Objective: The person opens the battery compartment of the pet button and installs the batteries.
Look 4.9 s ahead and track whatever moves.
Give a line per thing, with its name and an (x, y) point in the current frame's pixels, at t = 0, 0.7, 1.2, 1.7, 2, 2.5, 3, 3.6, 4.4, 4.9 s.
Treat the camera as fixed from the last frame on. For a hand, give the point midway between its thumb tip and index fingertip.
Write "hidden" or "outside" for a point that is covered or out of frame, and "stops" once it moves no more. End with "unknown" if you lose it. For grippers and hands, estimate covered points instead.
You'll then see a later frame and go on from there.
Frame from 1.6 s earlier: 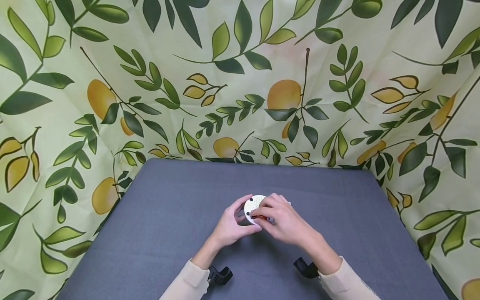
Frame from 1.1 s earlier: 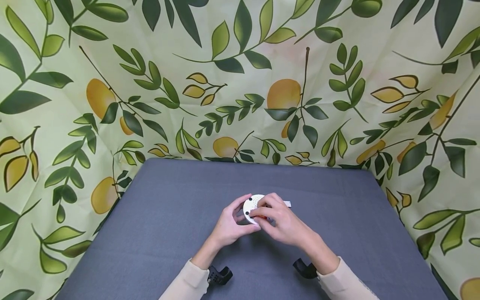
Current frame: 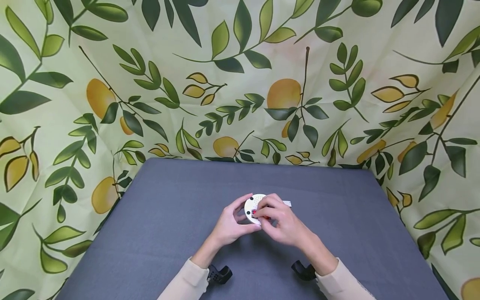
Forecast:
small white battery cover: (287, 203) (287, 203) (287, 203) (287, 203) (287, 203) (283, 204) (283, 204) (283, 202) (281, 195) (273, 194)
right hand: (261, 220) (269, 212) (279, 203) (284, 199) (286, 202) (286, 207) (286, 208) (286, 205) (284, 198) (279, 199)

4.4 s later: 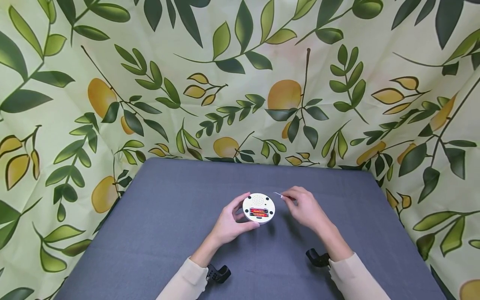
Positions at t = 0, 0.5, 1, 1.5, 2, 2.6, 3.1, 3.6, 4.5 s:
small white battery cover: (281, 195) (273, 194) (265, 200) (259, 210) (258, 212) stops
right hand: (284, 199) (278, 199) (271, 206) (263, 214) (262, 219) (263, 221) (263, 218) (262, 221) (263, 223)

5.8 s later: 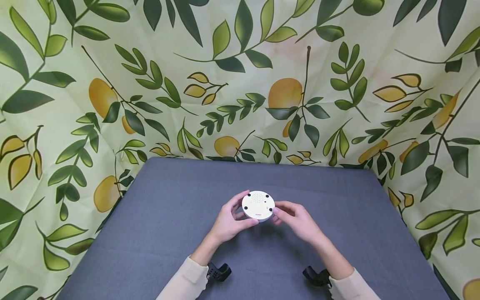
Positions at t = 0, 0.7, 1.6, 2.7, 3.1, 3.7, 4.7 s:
round white pet button with green top: (258, 206) (258, 205) (263, 208) (264, 214) (260, 210) stops
left hand: (255, 208) (256, 208) (263, 211) (268, 216) (262, 211) stops

